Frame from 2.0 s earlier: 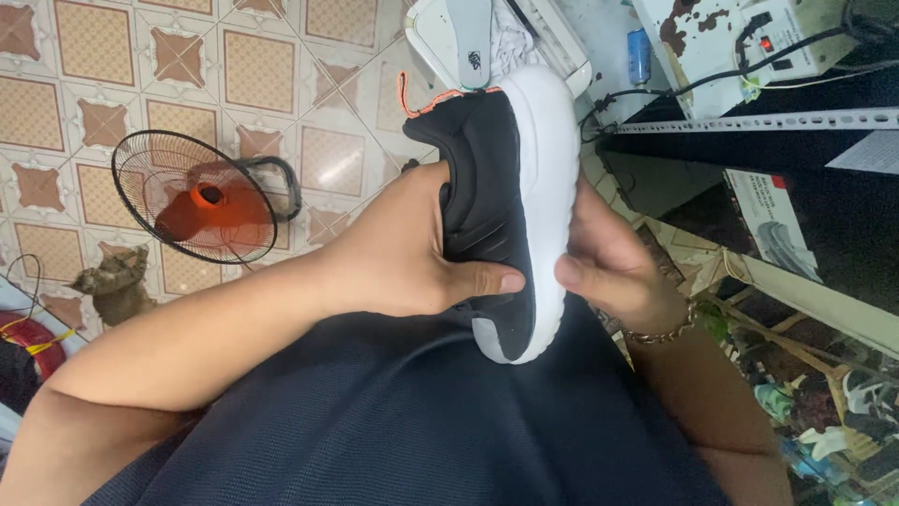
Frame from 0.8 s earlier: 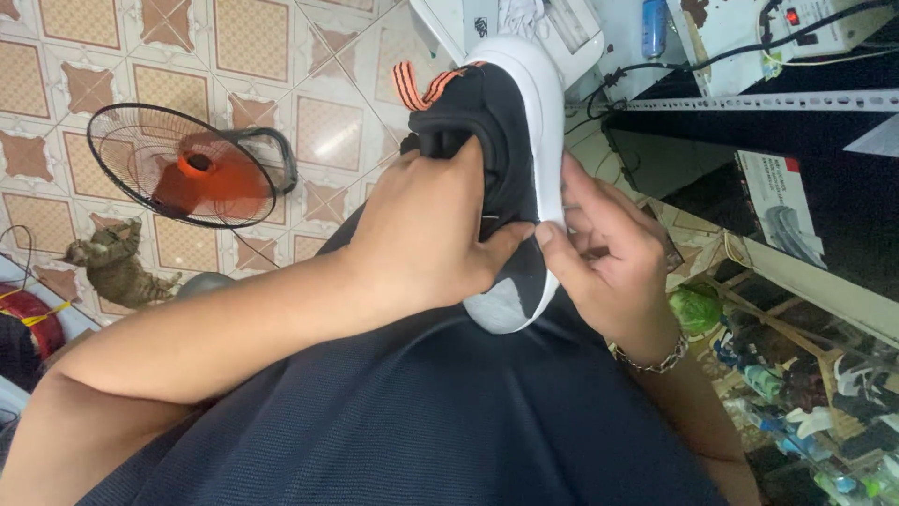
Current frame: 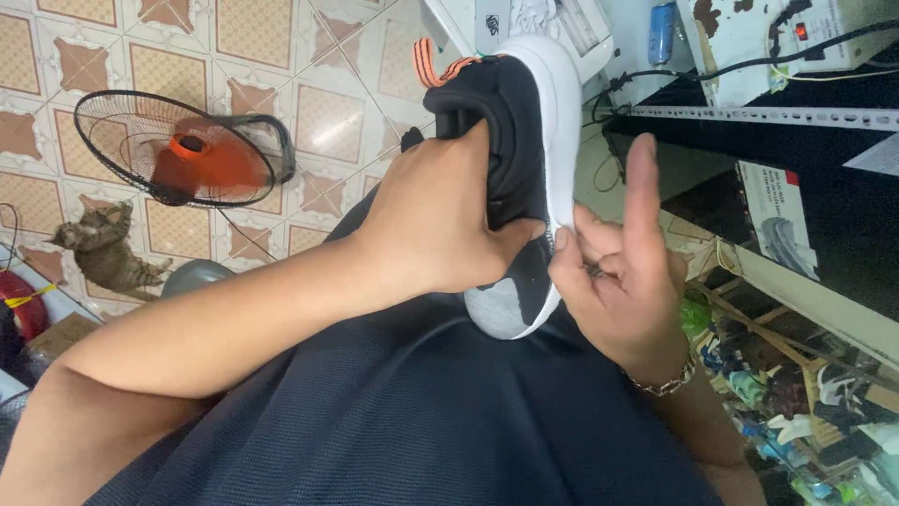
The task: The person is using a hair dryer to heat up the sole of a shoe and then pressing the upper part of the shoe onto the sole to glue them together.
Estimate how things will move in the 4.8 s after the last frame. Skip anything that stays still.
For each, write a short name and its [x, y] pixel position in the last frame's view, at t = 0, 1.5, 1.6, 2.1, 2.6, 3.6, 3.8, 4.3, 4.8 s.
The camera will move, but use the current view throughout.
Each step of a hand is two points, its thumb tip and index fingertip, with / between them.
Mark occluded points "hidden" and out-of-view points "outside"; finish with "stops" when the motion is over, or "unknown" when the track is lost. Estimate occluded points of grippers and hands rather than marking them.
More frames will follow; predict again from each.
black and grey sneaker with white sole: [523, 183] [520, 181] [514, 185] [514, 184] [515, 184] [490, 181] [494, 180] stops
left hand: [523, 228]/[484, 171] [523, 232]/[506, 146] [521, 227]/[503, 148] [521, 225]/[495, 157] [526, 241]/[532, 155] [505, 241]/[496, 129] [504, 239]/[497, 126] [510, 233]/[488, 125] [518, 235]/[495, 133]
right hand: [562, 236]/[644, 142] [560, 243]/[672, 157] [557, 242]/[663, 149] [566, 244]/[674, 156] [573, 242]/[549, 154] [537, 231]/[548, 166] [545, 234]/[550, 170] stops

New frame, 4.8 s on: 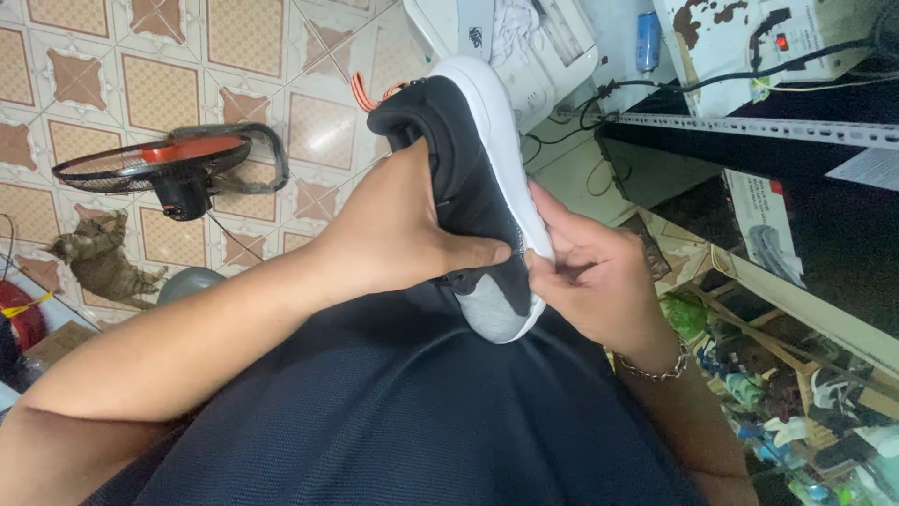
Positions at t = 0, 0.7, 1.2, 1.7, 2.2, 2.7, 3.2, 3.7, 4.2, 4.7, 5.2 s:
black and grey sneaker with white sole: [480, 197] [533, 184] [574, 184] [590, 184] [599, 179] [595, 177] [587, 173] [577, 177] [618, 162] [620, 176] [616, 191]
left hand: [497, 260]/[474, 155] [557, 236]/[537, 155] [601, 234]/[565, 154] [615, 236]/[588, 153] [630, 244]/[605, 162] [641, 227]/[615, 155] [650, 219]/[616, 137] [646, 220]/[609, 136] [641, 229]/[629, 161] [663, 231]/[641, 200] [657, 241]/[630, 215]
right hand: [530, 260]/[533, 185] [575, 256]/[583, 175] [619, 252]/[631, 173] [632, 260]/[649, 175] [631, 268]/[660, 170] [628, 263]/[653, 166] [652, 233]/[631, 169] [619, 252]/[609, 178] [652, 272]/[676, 173] [672, 252]/[653, 116] [643, 272]/[621, 164]

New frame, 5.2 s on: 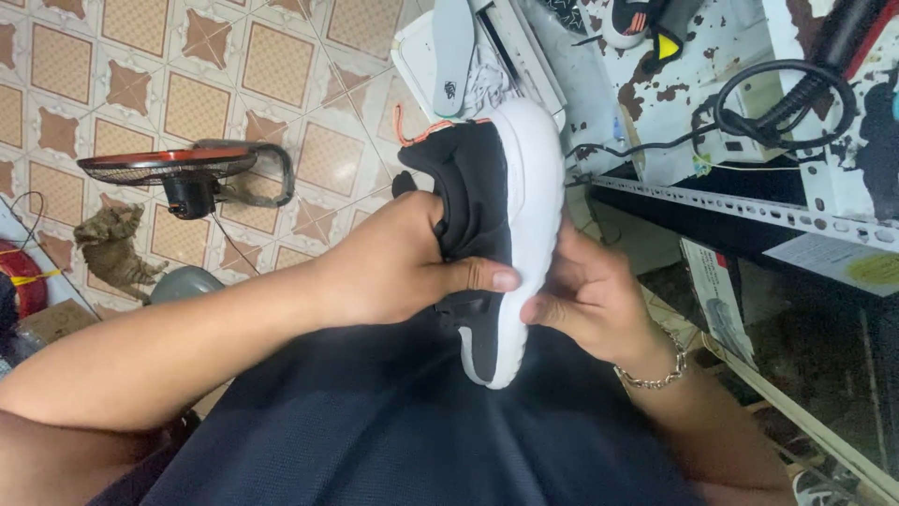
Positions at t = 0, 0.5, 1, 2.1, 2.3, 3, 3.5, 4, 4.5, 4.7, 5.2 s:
black and grey sneaker with white sole: [497, 236] [512, 232] [512, 246] [511, 156] [528, 155] [498, 141] [477, 236] [375, 304] [362, 265] [351, 269] [353, 245]
left hand: [510, 284]/[506, 259] [511, 238]/[502, 253] [526, 308]/[528, 262] [476, 281]/[487, 250] [495, 352]/[499, 274] [497, 316]/[464, 284] [395, 219]/[324, 116] [345, 238]/[343, 171] [309, 181]/[286, 134] [299, 169]/[268, 153] [292, 147]/[257, 41]
right hand: [520, 313]/[517, 213] [565, 265]/[571, 161] [545, 322]/[541, 190] [570, 243]/[552, 149] [564, 243]/[574, 140] [523, 223]/[535, 136] [482, 340]/[480, 226] [383, 390]/[410, 254] [377, 336]/[400, 252] [370, 335]/[385, 262] [386, 309]/[403, 242]

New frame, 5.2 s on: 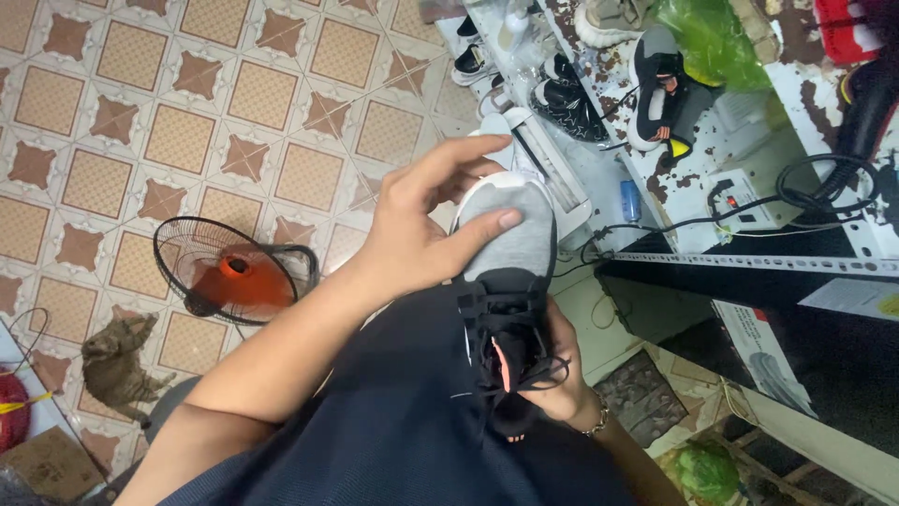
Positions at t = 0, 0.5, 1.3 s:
black and grey sneaker with white sole: [506, 298] [547, 285] [637, 241]
red and black hair dryer: [874, 98] [874, 98] outside
left hand: [513, 218]/[501, 151] [563, 177]/[571, 162] [613, 246]/[612, 190]
right hand: [504, 361]/[511, 302] [623, 323]/[608, 235] [839, 86]/[889, 61]

